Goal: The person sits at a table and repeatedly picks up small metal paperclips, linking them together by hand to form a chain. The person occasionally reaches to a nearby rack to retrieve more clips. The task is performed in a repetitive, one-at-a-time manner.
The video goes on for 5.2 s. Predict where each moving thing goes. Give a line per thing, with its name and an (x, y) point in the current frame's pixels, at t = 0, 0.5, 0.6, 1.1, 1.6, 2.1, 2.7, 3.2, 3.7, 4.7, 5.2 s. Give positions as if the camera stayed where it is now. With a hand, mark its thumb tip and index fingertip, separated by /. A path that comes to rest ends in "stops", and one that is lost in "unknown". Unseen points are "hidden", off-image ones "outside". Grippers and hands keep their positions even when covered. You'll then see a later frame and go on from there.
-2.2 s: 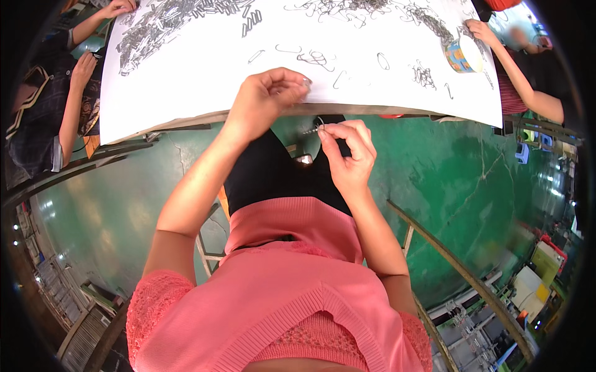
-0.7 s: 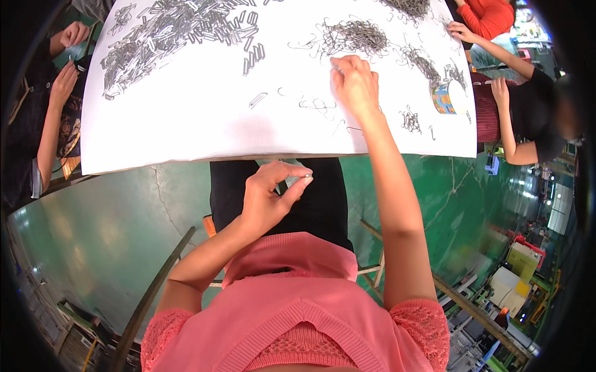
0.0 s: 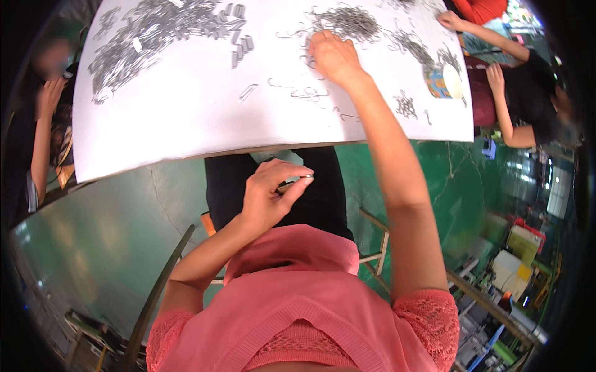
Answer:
chain of linked metal clips and hooks: (305, 177) (304, 179) (306, 179) (305, 177) (311, 175) (312, 173) (313, 169) (311, 168) (314, 169) (311, 161) (316, 170)
left hand: (305, 180)/(307, 174) (306, 182)/(309, 175) (306, 182)/(308, 174) (303, 181)/(306, 173) (305, 180)/(310, 173) (307, 178)/(310, 170) (308, 173)/(312, 166) (305, 172)/(309, 166) (307, 173)/(312, 167) (306, 166)/(303, 145) (312, 173)/(313, 154)
right hand: (322, 52)/(315, 46) (403, 102)/(404, 101) (391, 99)/(392, 97) (317, 67)/(320, 68) (318, 64)/(318, 62) (312, 69)/(310, 66) (359, 81)/(360, 81) (319, 53)/(317, 52) (373, 69)/(373, 65) (331, 165)/(338, 151) (330, 175)/(348, 171)

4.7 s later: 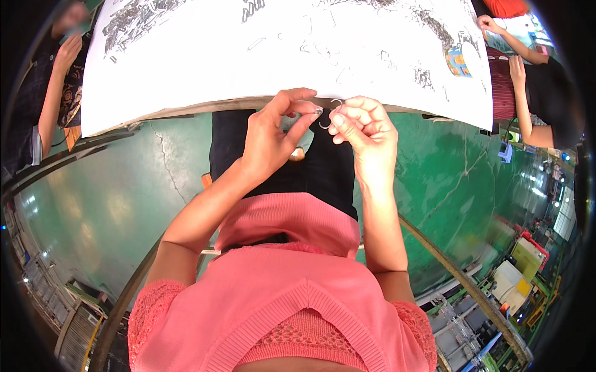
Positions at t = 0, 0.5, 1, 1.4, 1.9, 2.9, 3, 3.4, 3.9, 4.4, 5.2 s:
chain of linked metal clips and hooks: (317, 112) (321, 120) (310, 126) (303, 112) (304, 99) (308, 102) (308, 102) (310, 97) (317, 101) (305, 109) (313, 96)
flat slotted metal clip: (256, 43) (256, 43) (285, 63) (314, 87) hidden hidden hidden hidden hidden hidden hidden
wire S-hook: hidden hidden hidden hidden hidden (283, 9) (286, 6) (324, 63) (335, 82) (335, 101) hidden
left hand: (311, 118)/(309, 94) (316, 125)/(318, 102) (247, 48)/(248, 41) (306, 92)/(309, 86) (298, 109)/(301, 98) (301, 112)/(304, 100) (301, 112)/(304, 101) (304, 106)/(303, 95) (308, 112)/(308, 99) (250, 19)/(244, 14) (311, 86)/(313, 76)
right hand: (337, 115)/(346, 102) (335, 125)/(355, 122) (324, 132)/(348, 130) (311, 117)/(332, 111) (333, 49)/(337, 46) (291, 9)/(295, 7) (292, 9)/(296, 8) (327, 57)/(321, 59) (331, 95)/(331, 95) (328, 111)/(331, 107) (317, 98)/(322, 96)

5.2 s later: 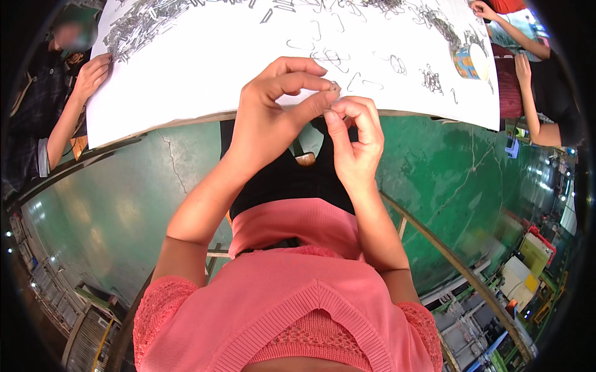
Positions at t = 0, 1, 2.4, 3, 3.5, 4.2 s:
chain of linked metal clips and hooks: (328, 108) (328, 109) (330, 120) (325, 110) (330, 118) (322, 123)
wire S-hook: hidden hidden (311, 6) (349, 79) (341, 102) (352, 113)
left hand: (326, 98)/(328, 88) (322, 118)/(322, 109) (323, 127)/(322, 120) (320, 117)/(315, 110) (324, 124)/(318, 118) (277, 42)/(273, 38)
right hand: (332, 109)/(336, 106) (369, 94)/(363, 92) (319, 10)/(319, 9) (354, 85)/(350, 86) (339, 115)/(341, 113) (340, 123)/(348, 122)

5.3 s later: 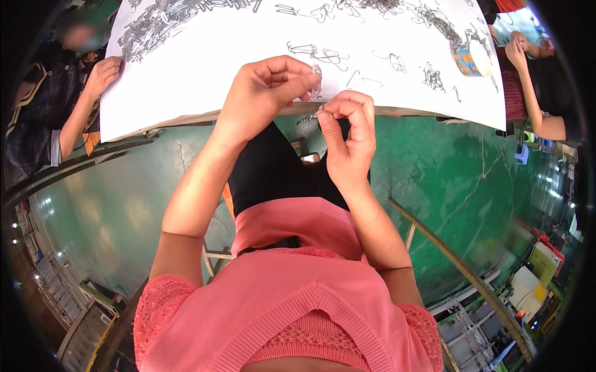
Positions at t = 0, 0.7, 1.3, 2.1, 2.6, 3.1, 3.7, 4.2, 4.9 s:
chain of linked metal clips and hooks: (311, 116) (323, 107) (331, 119) (333, 112) (314, 116) (313, 123) (313, 109) (318, 99) (318, 104)
flat slotted metal clip: (286, 10) (286, 10) (286, 10) (286, 10) (286, 10) (300, 30) (326, 75) hidden hidden
wire S-hook: hidden (333, 14) (357, 31) (346, 103) (346, 103) (346, 109) hidden hidden hidden
left hand: (313, 80)/(312, 79) (321, 116)/(320, 107) (326, 126)/(327, 120) (328, 118)/(323, 109) (289, 43)/(289, 37) (284, 12)/(285, 9) (318, 82)/(321, 78) (313, 107)/(315, 99) (312, 112)/(312, 103)
right hand: (319, 112)/(327, 110) (335, 15)/(339, 19) (361, 29)/(359, 30) (350, 111)/(367, 97) (346, 117)/(365, 108) (345, 123)/(366, 114) (331, 104)/(344, 98) (331, 18)/(340, 22) (335, 37)/(329, 45)

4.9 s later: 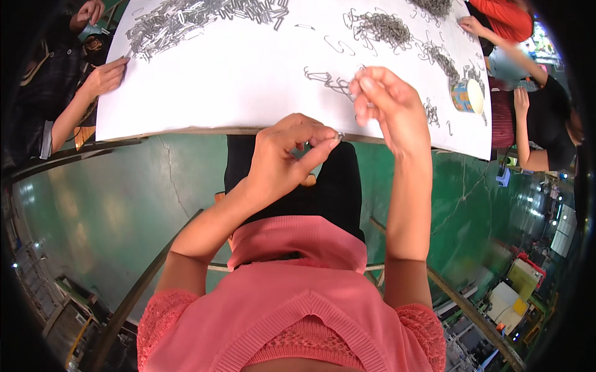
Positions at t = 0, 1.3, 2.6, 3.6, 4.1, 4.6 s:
chain of linked metal clips and hooks: (337, 137) (330, 145) (359, 152) (416, 174) (454, 301) (457, 341)
left hand: (331, 143)/(331, 135) (332, 56)/(330, 55) (352, 158)/(357, 151) (388, 152)/(397, 128) (399, 133)/(413, 132) (385, 124)/(409, 133)
right hand: (363, 77)/(355, 82) (359, 149)/(359, 142) (366, 62)/(366, 60) (449, 184)/(452, 176) unknown

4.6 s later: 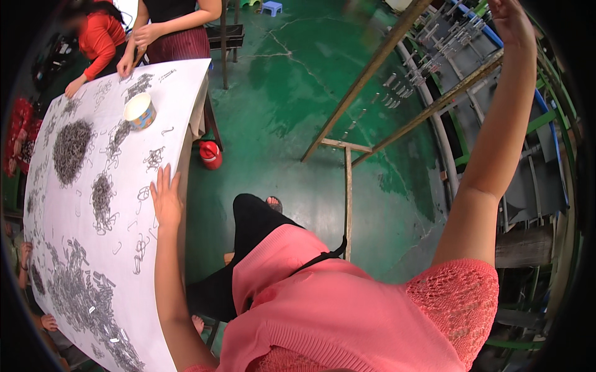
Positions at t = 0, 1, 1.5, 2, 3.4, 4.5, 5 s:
chain of linked metal clips and hooks: (410, 79) (455, 43) (449, 41) hidden hidden hidden hidden
left hand: (173, 196)/(177, 173) (170, 201)/(173, 180) (167, 202)/(170, 181) (165, 199)/(170, 182) (190, 238)/(183, 228) (150, 235)/(143, 232) (159, 222)/(156, 225)

